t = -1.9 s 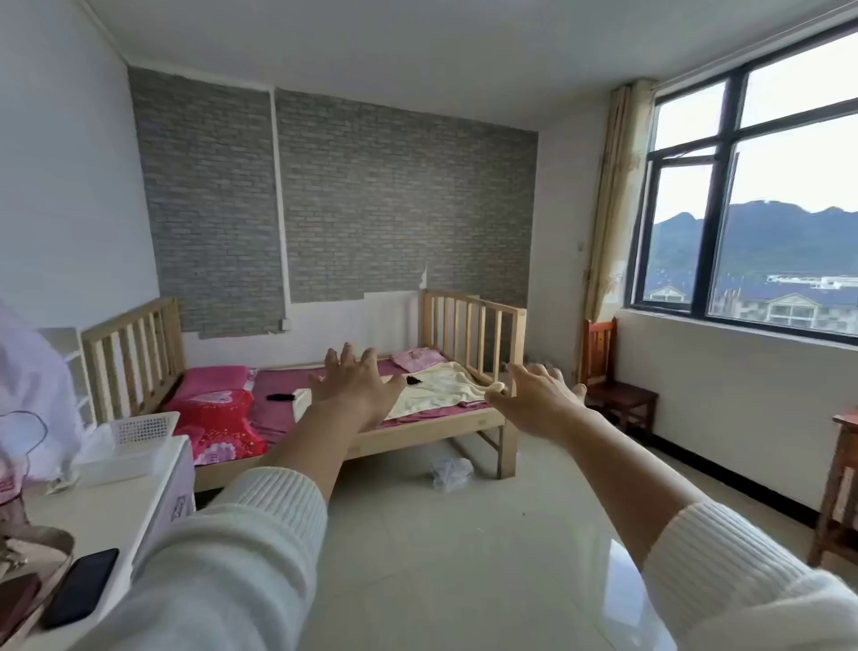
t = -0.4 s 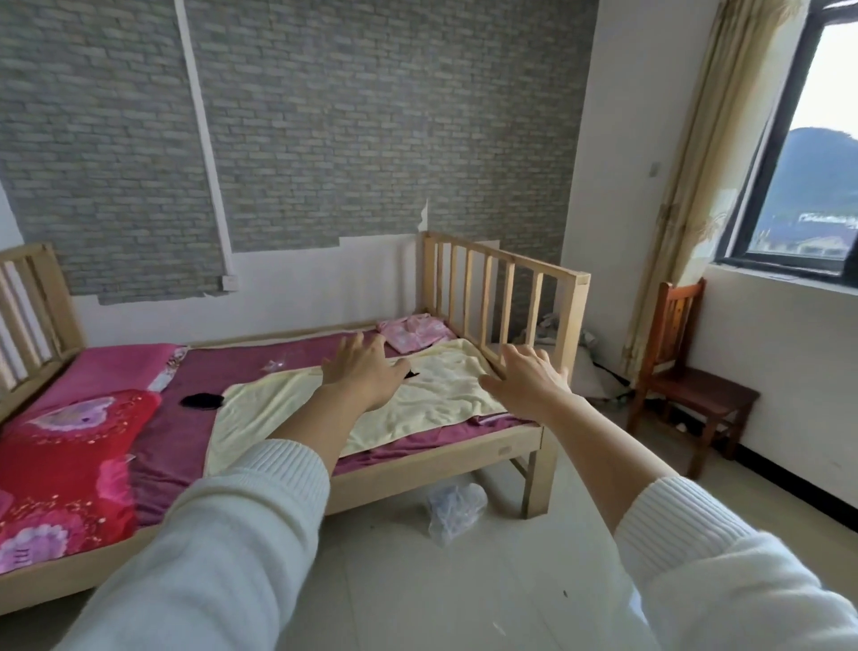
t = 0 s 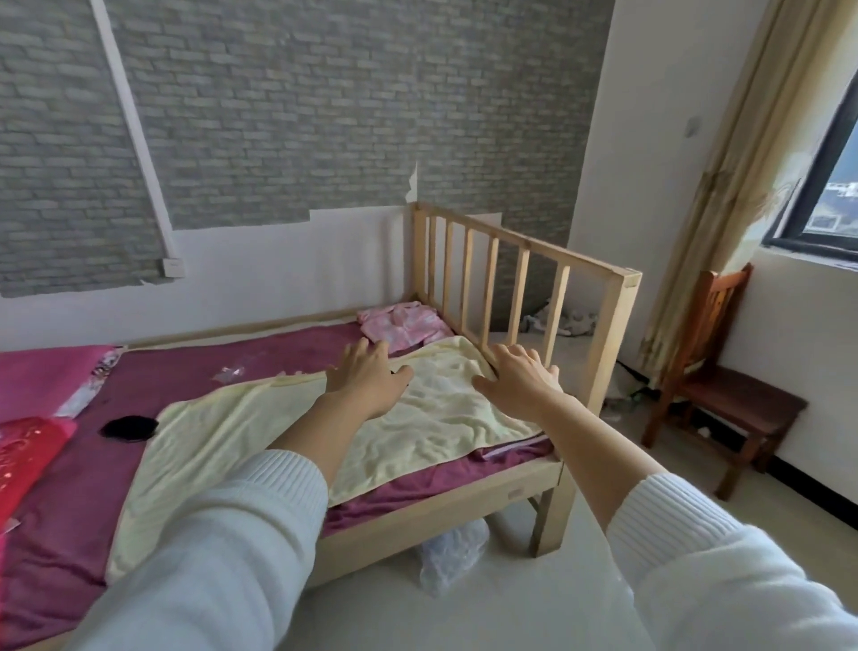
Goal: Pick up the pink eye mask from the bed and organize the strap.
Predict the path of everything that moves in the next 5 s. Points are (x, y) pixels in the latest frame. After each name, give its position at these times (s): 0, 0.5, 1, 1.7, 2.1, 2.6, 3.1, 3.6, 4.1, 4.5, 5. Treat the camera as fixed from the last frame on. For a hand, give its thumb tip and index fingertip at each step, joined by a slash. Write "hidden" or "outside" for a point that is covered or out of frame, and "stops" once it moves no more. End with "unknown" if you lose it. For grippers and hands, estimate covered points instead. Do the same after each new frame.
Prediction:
pink eye mask with black back and strap: (391, 382) (391, 382) (391, 382) (394, 371) (411, 339) (443, 321) (424, 320) (414, 319) (421, 305) (416, 298) (379, 297)
left hand: (408, 365)/(385, 347) (398, 324)/(387, 323) (387, 376)/(381, 372) (383, 372)/(386, 374) (398, 329)/(402, 336) (439, 321)/(439, 314) (419, 322)/(421, 319) (410, 315)/(412, 314) (417, 295)/(419, 276) (408, 289)/(409, 287) (367, 302)/(362, 301)
right hand: (472, 376)/(490, 346) (440, 324)/(448, 311) (411, 370)/(414, 364) (402, 363)/(397, 365) (422, 338)/(431, 333) (460, 301)/(449, 295) (437, 294)/(444, 303) (436, 297)/(432, 303) (424, 305)/(416, 299) (425, 302)/(436, 303) (406, 290)/(403, 293)

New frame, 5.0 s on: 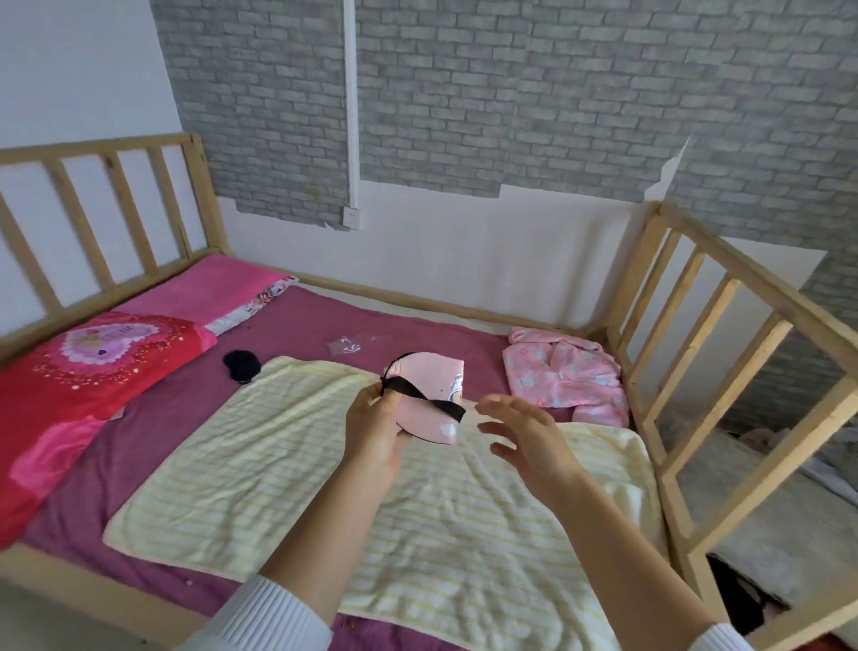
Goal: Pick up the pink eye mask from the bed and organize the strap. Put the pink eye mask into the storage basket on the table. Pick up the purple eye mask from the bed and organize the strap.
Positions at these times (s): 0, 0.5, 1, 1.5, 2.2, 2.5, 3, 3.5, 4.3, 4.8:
pink eye mask with black back and strap: (425, 396) (72, 509) outside outside outside outside hidden hidden hidden hidden
purple eye mask with black back and strap: (241, 365) (241, 365) (241, 365) (241, 365) (241, 365) (241, 365) (241, 365) (241, 365) (235, 363) (236, 345)
left hand: (402, 394)/(404, 382) (66, 541)/(65, 534) outside outside outside outside outside/(11, 401) (183, 386)/(190, 382) (228, 368)/(225, 369) (214, 347)/(228, 343)
right hand: (481, 406)/(473, 406) (146, 485)/(140, 486) outside outside outside outside (39, 394)/(35, 390) (220, 379)/(228, 379) (237, 367)/(235, 369) (242, 337)/(238, 322)

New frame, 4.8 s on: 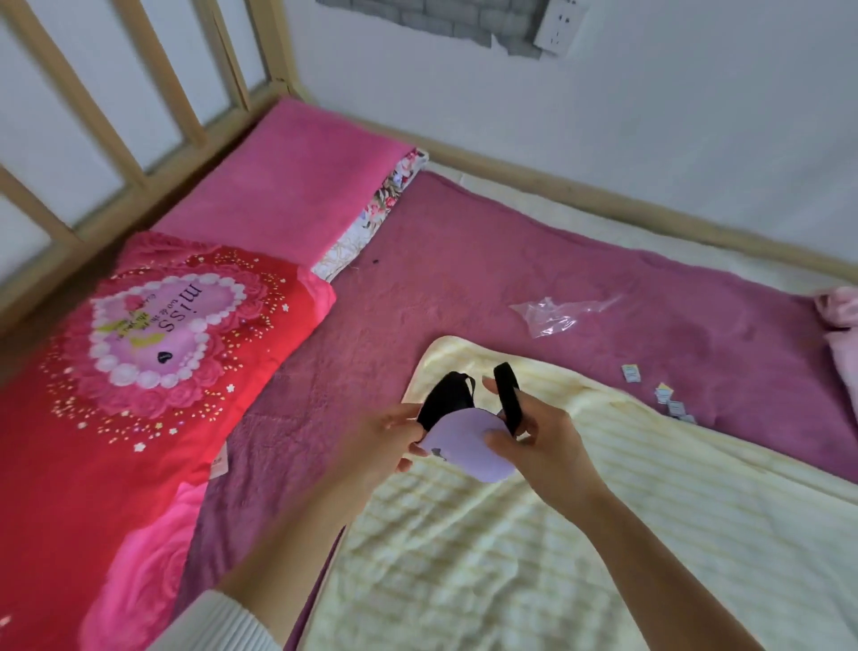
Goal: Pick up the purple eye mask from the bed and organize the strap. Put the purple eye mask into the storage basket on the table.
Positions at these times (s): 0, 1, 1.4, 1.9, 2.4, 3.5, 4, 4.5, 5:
purple eye mask with black back and strap: (468, 436) outside outside outside outside outside hidden hidden outside

